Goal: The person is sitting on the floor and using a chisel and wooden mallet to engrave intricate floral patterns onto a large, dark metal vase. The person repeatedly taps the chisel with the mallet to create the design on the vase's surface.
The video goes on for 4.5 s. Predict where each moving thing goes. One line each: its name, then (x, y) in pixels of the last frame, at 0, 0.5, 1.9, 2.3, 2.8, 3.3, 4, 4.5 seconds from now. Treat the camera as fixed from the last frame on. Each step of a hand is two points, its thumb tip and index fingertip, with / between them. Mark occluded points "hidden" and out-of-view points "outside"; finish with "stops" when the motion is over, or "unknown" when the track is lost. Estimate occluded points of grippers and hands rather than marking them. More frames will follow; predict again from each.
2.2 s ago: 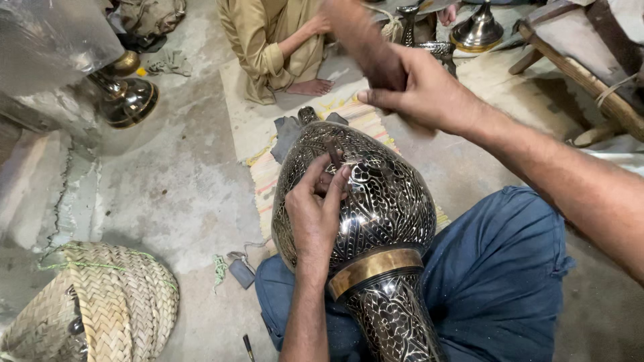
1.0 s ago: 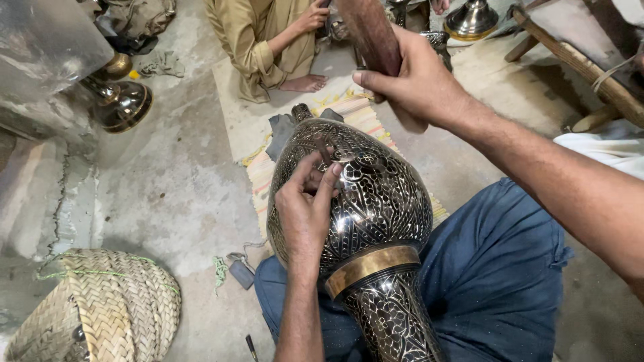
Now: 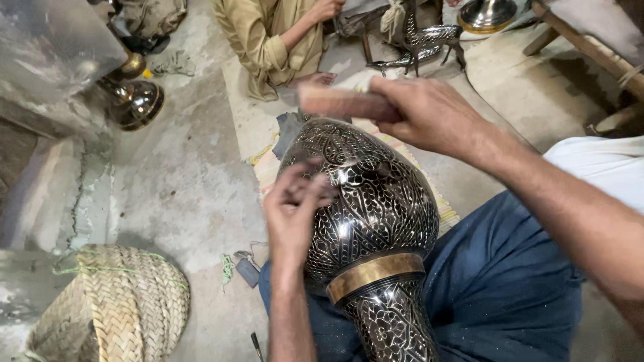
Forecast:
wooden mallet stick: (370, 106) (445, 162) (430, 132) (342, 132) (332, 56) (338, 97) (346, 130) (349, 129)
small metal chisel: (314, 181) (246, 286) (253, 242) (307, 188) (310, 187) (311, 186) (315, 197) (315, 195)
left hand: (322, 178)/(320, 163) (253, 277)/(249, 275) (272, 241)/(261, 234) (323, 195)/(306, 180) (323, 197)/(307, 182) (324, 196)/(308, 181) (328, 207)/(315, 192) (328, 208)/(311, 189)
right hand: (379, 126)/(380, 104) (424, 168)/(427, 170) (417, 146)/(429, 137) (349, 148)/(330, 120) (320, 104)/(329, 85) (347, 132)/(349, 107) (357, 146)/(343, 110) (352, 149)/(352, 122)

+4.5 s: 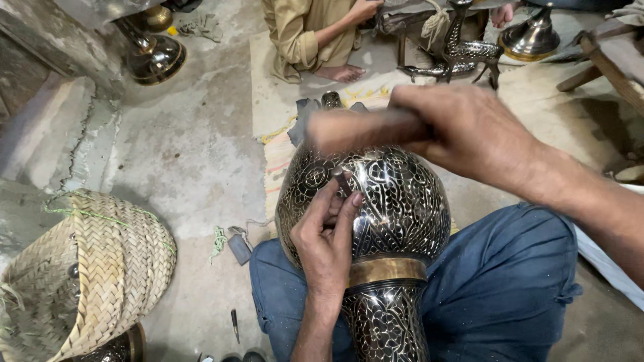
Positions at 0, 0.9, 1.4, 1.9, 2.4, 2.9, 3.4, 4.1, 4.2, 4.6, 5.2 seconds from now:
wooden mallet stick: (397, 126) (409, 132) (419, 142) (406, 143) (412, 152) (399, 135) (420, 155) (414, 159) (395, 162) (419, 164) (415, 172)
small metal chisel: (344, 185) (336, 201) (342, 206) (342, 193) (343, 205) (343, 204) (341, 214) (340, 218) (340, 219) hidden hidden
left hand: (355, 200)/(341, 179) (347, 210)/(333, 192) (355, 205)/(348, 195) (354, 208)/(342, 187) (354, 215)/(344, 201) (355, 216)/(342, 198) (356, 215)/(348, 199) (353, 225)/(344, 213) (351, 223)/(342, 214) (350, 226)/(343, 210) (350, 232)/(341, 217)
right hand: (396, 146)/(403, 120) (405, 151)/(400, 114) (408, 151)/(393, 113) (417, 166)/(420, 131) (414, 168)/(401, 118) (405, 166)/(411, 132) (424, 165)/(413, 137) (409, 163)/(398, 142) (401, 170)/(393, 148) (406, 175)/(394, 142) (409, 182)/(390, 152)

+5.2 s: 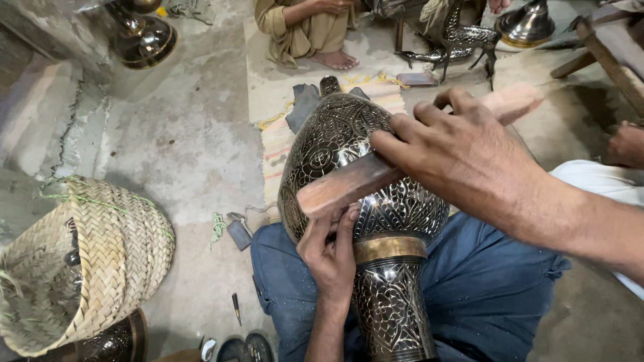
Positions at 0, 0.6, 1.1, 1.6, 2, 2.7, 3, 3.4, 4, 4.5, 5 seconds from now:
wooden mallet stick: (415, 153) (392, 156) (402, 172) (398, 173) (400, 172) (413, 184) (399, 195) (409, 183) (403, 193) (406, 191) (408, 189)
small metal chisel: hidden (336, 210) (335, 217) (334, 224) (333, 229) hidden hidden hidden hidden hidden hidden
left hand: (349, 215)/(341, 201) (348, 220)/(338, 203) (347, 222)/(345, 216) (349, 228)/(344, 219) (348, 231)/(345, 226) (343, 236)/(337, 226) (346, 240)/(335, 230) (345, 240)/(336, 230) (344, 242)/(338, 234) (345, 247)/(329, 236) (343, 248)/(335, 240)
right hand: (409, 164)/(390, 134) (390, 175)/(384, 138) (405, 176)/(385, 153) (408, 174)/(383, 152) (401, 190)/(392, 158) (406, 185)/(394, 167) (403, 189)/(394, 169) (394, 177)/(395, 165) (408, 191)/(381, 172) (391, 186)/(392, 174) (410, 178)/(385, 181)

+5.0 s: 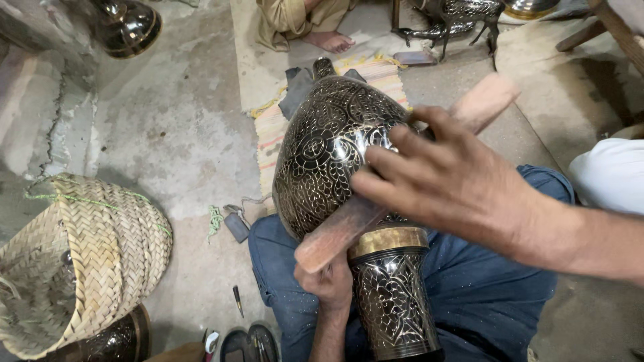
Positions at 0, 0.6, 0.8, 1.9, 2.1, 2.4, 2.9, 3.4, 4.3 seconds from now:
wooden mallet stick: (402, 177) (383, 203) (399, 191) (420, 179) (383, 220) (378, 204) (382, 207) (382, 204) (406, 168)
left hand: (340, 239)/(331, 232) (337, 239)/(330, 231) (340, 241)/(325, 231) (353, 239)/(336, 234) (350, 241)/(336, 234) (347, 239)/(335, 230) (351, 245)/(340, 239) (349, 243)/(331, 235) (354, 225)/(341, 211)
right hand: (405, 165)/(378, 170) (392, 207)/(378, 174) (400, 189)/(387, 171) (404, 174)/(397, 175) (375, 209)/(379, 186) (383, 198)/(389, 173) (392, 207)/(384, 172) (385, 203)/(380, 173) (403, 179)/(400, 153)

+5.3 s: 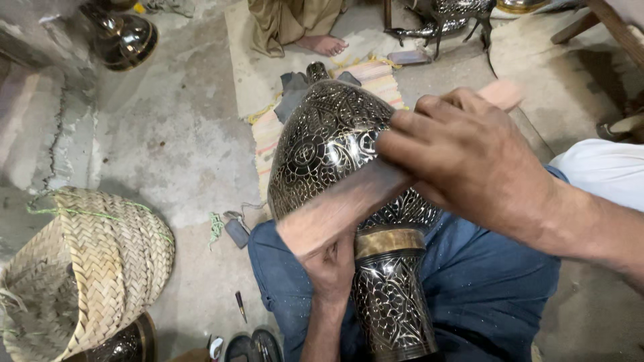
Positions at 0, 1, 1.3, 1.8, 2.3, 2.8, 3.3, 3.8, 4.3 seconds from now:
wooden mallet stick: (394, 173) (391, 179) (420, 171) (426, 170) (409, 192) (432, 178) (441, 154) (445, 166) (451, 170)
left hand: (346, 220)/(339, 208) (356, 223)/(351, 215) (355, 223)/(349, 213) (353, 227)/(348, 221) (357, 231)/(345, 219) (356, 218)/(352, 206) (366, 214)/(364, 197) (365, 216)/(363, 198) (360, 214)/(359, 200)
right hand: (398, 166)/(392, 145) (403, 192)/(394, 159) (417, 167)/(400, 151) (415, 166)/(408, 150) (406, 177)/(400, 153) (437, 191)/(430, 150) (442, 168)/(437, 127) (441, 169)/(438, 145) (445, 164)/(444, 145)

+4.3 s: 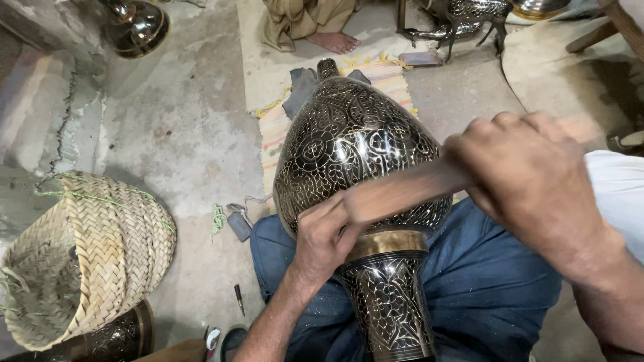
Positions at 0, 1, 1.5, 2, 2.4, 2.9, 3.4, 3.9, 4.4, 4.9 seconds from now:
wooden mallet stick: (463, 171) (467, 165) (566, 147) (467, 165) (466, 165) (467, 168) (495, 155) (454, 132) (434, 113) (446, 139)
small metal chisel: hidden hidden (378, 192) hidden hidden hidden (387, 190) (347, 184) (350, 185) (352, 199)
left hand: (368, 212)/(367, 197) (374, 210)/(371, 193) (373, 209)/(372, 185) (371, 210)/(366, 196) (374, 210)/(378, 193) (376, 206)/(372, 194) (371, 211)/(375, 185) (361, 197)/(346, 175) (362, 199)/(350, 177) (363, 200)/(358, 184)
right hand: (457, 165)/(458, 146) (465, 170)/(464, 143) (474, 143)/(484, 136) (461, 163)/(462, 144) (468, 169)/(467, 147) (477, 170)/(470, 147) (458, 166)/(482, 141) (446, 143)/(435, 110) (422, 145)/(427, 104) (447, 155)/(433, 118)

